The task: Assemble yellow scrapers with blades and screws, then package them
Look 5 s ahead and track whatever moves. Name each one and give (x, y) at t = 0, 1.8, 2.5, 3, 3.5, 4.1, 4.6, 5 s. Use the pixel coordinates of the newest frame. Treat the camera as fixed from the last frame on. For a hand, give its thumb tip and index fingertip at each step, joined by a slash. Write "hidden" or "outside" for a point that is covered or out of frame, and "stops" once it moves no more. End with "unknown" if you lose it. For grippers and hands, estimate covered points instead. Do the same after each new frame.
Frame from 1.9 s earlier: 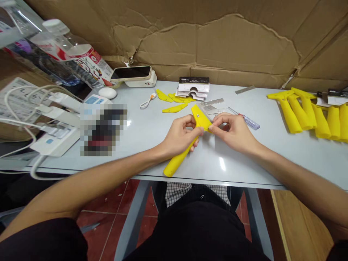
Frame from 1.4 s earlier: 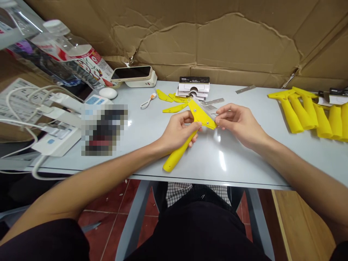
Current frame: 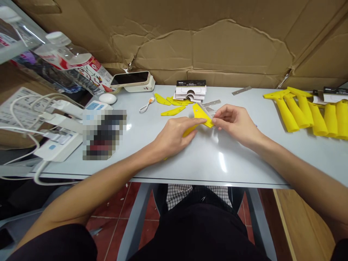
yellow scraper: (190, 130) (193, 137) (195, 142) (194, 144) (193, 144) (193, 143) (193, 140) (193, 139)
left hand: (195, 132)/(206, 121) (204, 127)/(203, 122) (205, 131)/(205, 125) (207, 132)/(205, 127) (206, 132)/(206, 127) (206, 131)/(205, 125) (203, 127)/(203, 122) (203, 127)/(203, 121)
right hand: (207, 121)/(215, 119) (229, 119)/(226, 122) (220, 118)/(218, 122) (215, 123)/(213, 127) (214, 124)/(213, 127) (212, 121)/(216, 124) (241, 116)/(245, 113) (241, 118)/(240, 118)

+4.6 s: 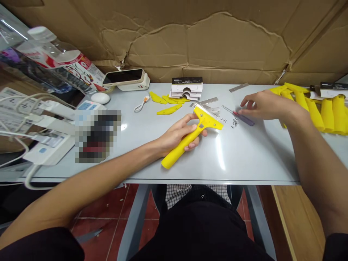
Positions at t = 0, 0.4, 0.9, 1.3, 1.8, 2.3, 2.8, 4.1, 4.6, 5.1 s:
small clear-handled screwdriver: (241, 117) (239, 114) (228, 117) (227, 115) (226, 113) (226, 107) (225, 107) (224, 117) (223, 114) (223, 109)
right hand: (238, 113)/(242, 110) (238, 116)/(237, 115) (225, 120)/(220, 118) (225, 120)/(217, 119) (225, 117)/(218, 116) (224, 110)/(220, 108) (225, 109)/(220, 109) (222, 121)/(216, 121) (223, 117)/(217, 118) (224, 112)/(219, 114)

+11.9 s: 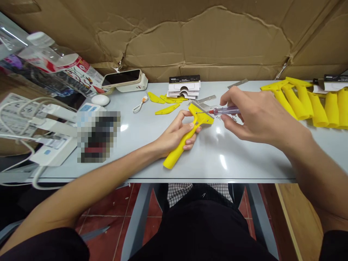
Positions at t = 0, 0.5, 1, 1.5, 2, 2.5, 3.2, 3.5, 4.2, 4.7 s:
yellow scraper: (186, 136) (187, 137) (186, 137) (187, 136) (187, 137) (186, 137) (180, 130) (184, 130) (191, 131) (194, 133)
small clear-handled screwdriver: (221, 111) (221, 111) (221, 109) (221, 110) (222, 113) (227, 106) (245, 101) (245, 100) (247, 104) (247, 104)
left hand: (198, 123)/(193, 118) (198, 123)/(192, 118) (198, 123)/(192, 118) (198, 123)/(192, 117) (198, 123)/(192, 118) (197, 121)/(196, 119) (187, 112)/(186, 114) (189, 113)/(189, 110) (191, 115)/(190, 110) (193, 116)/(192, 113)
right hand: (226, 115)/(216, 106) (224, 115)/(218, 107) (223, 113)/(221, 106) (220, 113)/(220, 109) (223, 113)/(222, 114) (229, 109)/(221, 105) (246, 103)/(243, 102) (244, 104)/(240, 98) (209, 120)/(214, 124) (190, 148)/(196, 146)

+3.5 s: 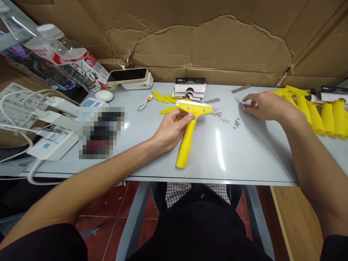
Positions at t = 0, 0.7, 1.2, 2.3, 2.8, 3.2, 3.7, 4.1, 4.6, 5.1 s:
yellow scraper: (189, 130) (197, 131) (199, 134) (203, 133) (204, 125) (207, 125) (207, 126) (204, 126) (213, 115) (256, 73)
black and white packaging card: (190, 86) (190, 86) (190, 86) (190, 86) (190, 86) (190, 86) (190, 86) (191, 85) (180, 74) (209, 112)
left hand: (196, 114)/(195, 112) (199, 116)/(196, 111) (200, 117)/(199, 114) (202, 124)/(209, 122) (200, 120)/(198, 119) (178, 91)/(174, 85) (181, 92)/(174, 84) (183, 89)/(176, 83) (176, 84)/(167, 89) (197, 116)/(194, 115)
right hand: (246, 108)/(243, 103) (215, 121)/(218, 126) (195, 148)/(200, 146) (194, 148)/(199, 143) (197, 139)/(198, 135) (203, 138)/(203, 126) (203, 140)/(202, 127) (200, 139)/(198, 127) (210, 125)/(206, 116) (239, 84)/(244, 83)

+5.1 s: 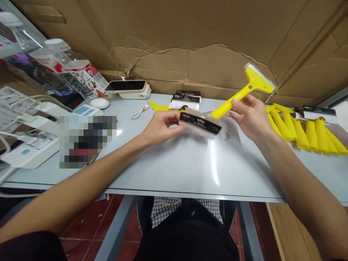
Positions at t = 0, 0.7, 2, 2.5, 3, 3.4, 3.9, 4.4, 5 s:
yellow scraper: (243, 93) (235, 98) (216, 113) (194, 132) (183, 141) (190, 149) (190, 147) (197, 161) (194, 158)
black and white packaging card: (200, 125) (204, 126) (196, 130) (196, 131) (185, 119) (191, 124) (184, 122) (191, 136) (193, 136)
left hand: (189, 128)/(187, 127) (192, 130)/(182, 136) (202, 140)/(190, 115) (201, 138)/(193, 120) (193, 125)/(184, 115) (192, 124)/(187, 118) (183, 123)/(186, 115) (191, 135)/(195, 128) (193, 139)/(195, 134)
right hand: (229, 101)/(233, 100) (218, 111)/(224, 101) (217, 110)/(218, 112) (216, 113)/(219, 116) (199, 129)/(194, 128) (184, 159)/(186, 146) (192, 152)/(200, 118) (204, 143)/(202, 146) (201, 142)/(199, 140)

